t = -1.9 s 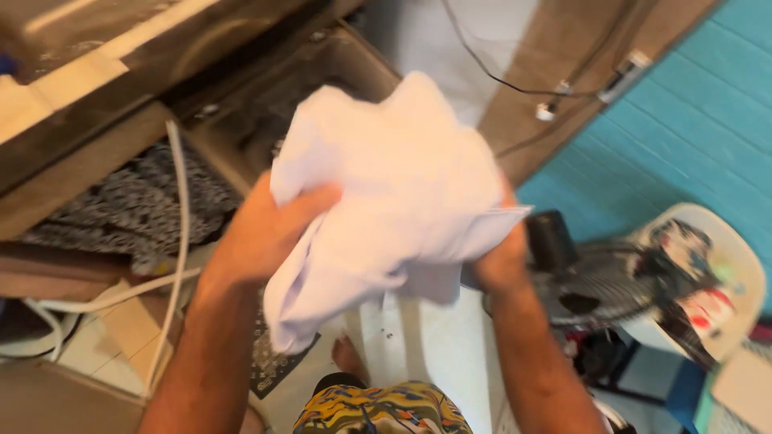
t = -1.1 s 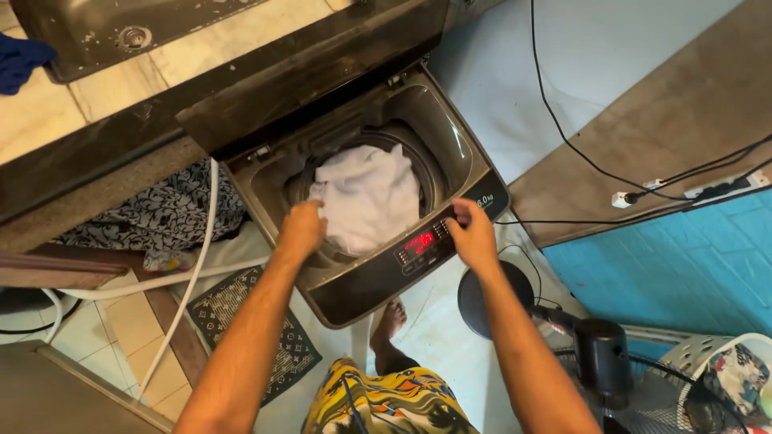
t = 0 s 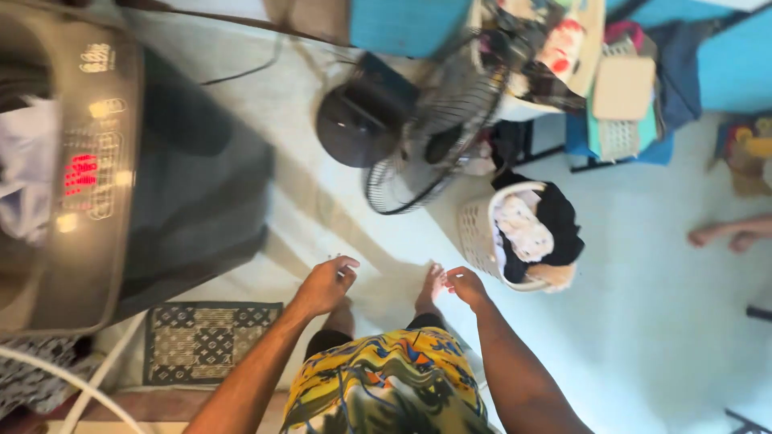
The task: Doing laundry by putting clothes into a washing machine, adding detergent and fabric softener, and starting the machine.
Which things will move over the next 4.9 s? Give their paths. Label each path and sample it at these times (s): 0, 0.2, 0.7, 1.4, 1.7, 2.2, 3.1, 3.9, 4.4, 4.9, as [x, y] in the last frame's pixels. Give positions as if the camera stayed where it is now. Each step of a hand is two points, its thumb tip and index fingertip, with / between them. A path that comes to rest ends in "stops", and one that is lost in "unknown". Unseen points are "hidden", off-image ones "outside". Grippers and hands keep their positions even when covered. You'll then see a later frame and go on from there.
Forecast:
white garment: hidden hidden [491, 239] [571, 247] [566, 257] [334, 309] outside [121, 174] [96, 165] [33, 161]
left hand: [354, 275]/[357, 264] [414, 268]/[415, 262] [485, 269]/[482, 267] [547, 232]/[543, 242] [548, 258]/[554, 259] [245, 276]/[259, 250] outside [153, 167]/[138, 136] [108, 149]/[108, 145] [25, 132]/[36, 122]
right hand: [447, 277]/[446, 276] [490, 270]/[489, 271] [491, 254]/[494, 256] [589, 280]/[578, 272] [581, 269]/[595, 234] [378, 257]/[360, 243] outside [25, 14]/outside [2, 1]/outside [104, 78]/[94, 57]

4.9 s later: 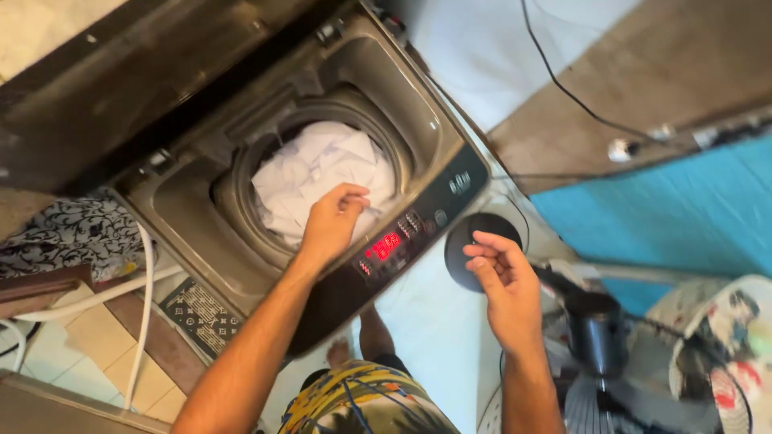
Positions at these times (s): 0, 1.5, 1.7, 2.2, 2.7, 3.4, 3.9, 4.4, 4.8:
left hand: [359, 206]/[366, 199] outside outside outside outside outside outside outside outside
right hand: [476, 263]/[478, 239] outside outside outside outside outside outside outside/[485, 427] outside/[413, 399]

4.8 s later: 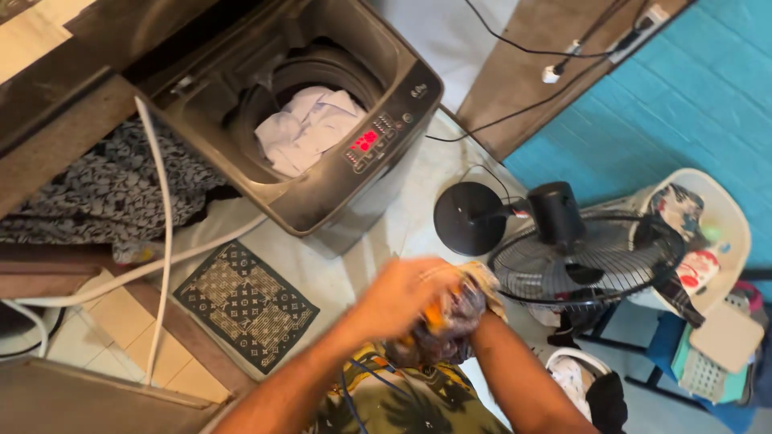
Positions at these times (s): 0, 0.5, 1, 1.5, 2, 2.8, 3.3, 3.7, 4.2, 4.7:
colorful paisley garment: [449, 311] [385, 223] [398, 190] [336, 219] [240, 52] [338, 103] [323, 88] [307, 126] stops
left hand: [444, 277]/[448, 286] [266, 225]/[274, 196] [300, 224]/[324, 210] [235, 195]/[249, 178] outside [278, 66]/[277, 57] [270, 111]/[252, 90] [397, 247]/[399, 227] [499, 376]/[496, 371] [534, 414]/[531, 411]
right hand: [418, 247]/[402, 230] [390, 203]/[352, 205] [476, 144]/[456, 136] [410, 215]/[403, 214] [302, 115]/[295, 78] [395, 38]/[396, 28] [413, 70]/[413, 61] [434, 250]/[430, 244] [532, 398]/[526, 391] [545, 396]/[553, 389]

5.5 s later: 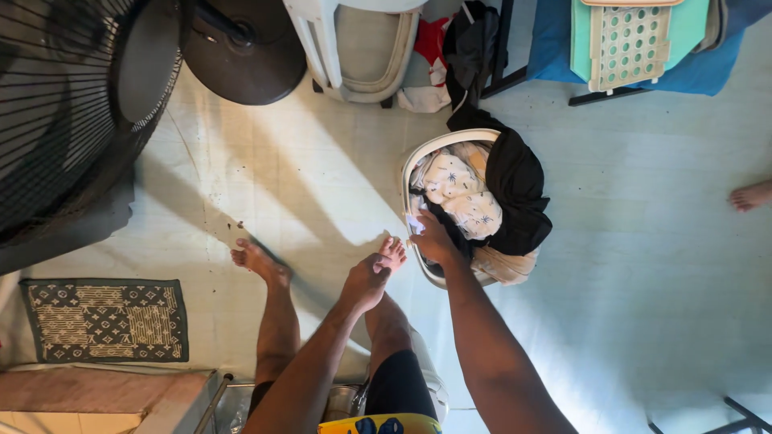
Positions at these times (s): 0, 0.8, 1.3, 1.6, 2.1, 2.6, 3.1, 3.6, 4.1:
small white garment: [415, 224] [176, 329] outside hidden hidden hidden outside outside outside
left hand: [387, 270]/[388, 263] [111, 308]/[136, 286] outside unknown
right hand: [411, 238]/[417, 219] [244, 360]/[250, 351] outside outside unknown

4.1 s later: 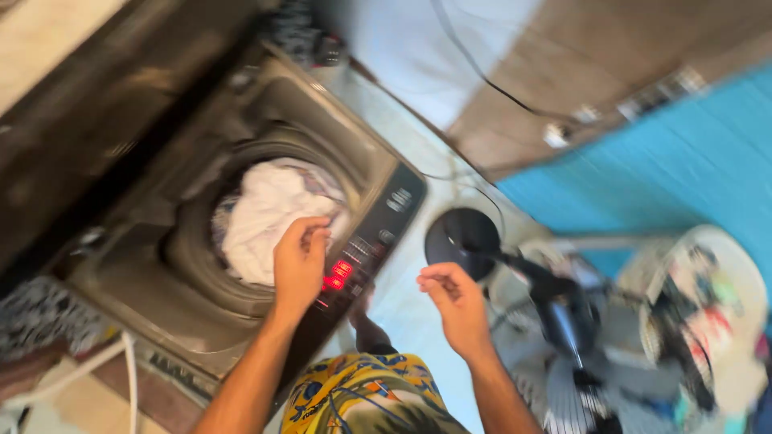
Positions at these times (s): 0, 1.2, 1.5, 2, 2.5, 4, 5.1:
left hand: [327, 235]/[331, 226] outside outside outside outside outside outside/[359, 409]
right hand: [427, 284]/[424, 277] outside outside outside outside outside/[472, 415] outside

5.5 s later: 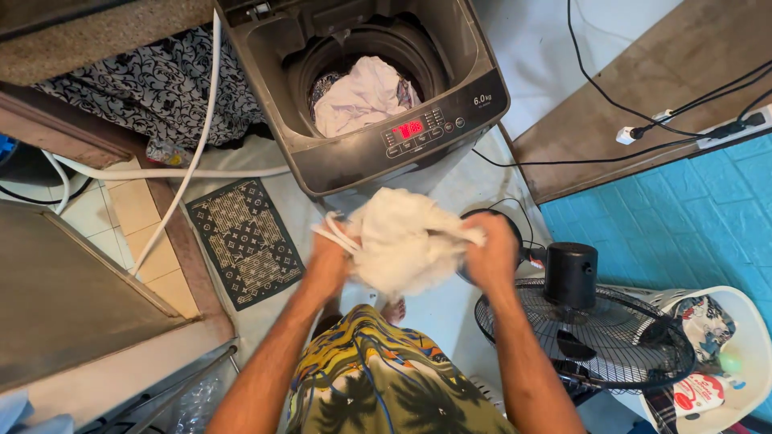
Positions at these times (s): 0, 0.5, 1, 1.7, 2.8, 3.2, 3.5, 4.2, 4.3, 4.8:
cream printed drawstring shorts: [404, 241] [429, 221] [470, 245] [421, 88] [373, 132] [380, 125] [387, 98] hidden hidden hidden
left hand: [369, 252]/[361, 230] [361, 238]/[369, 212] [399, 236]/[407, 214] [304, 29]/[308, 24] [377, 160]/[396, 134] [382, 152]/[400, 127] [401, 102]/[408, 92] outside outside outside
right hand: [466, 242]/[459, 226] [508, 252]/[503, 212] [531, 247]/[545, 219] [603, 96]/[593, 75] [408, 232]/[411, 232] [383, 270]/[387, 264] [413, 268]/[416, 266] outside outside outside

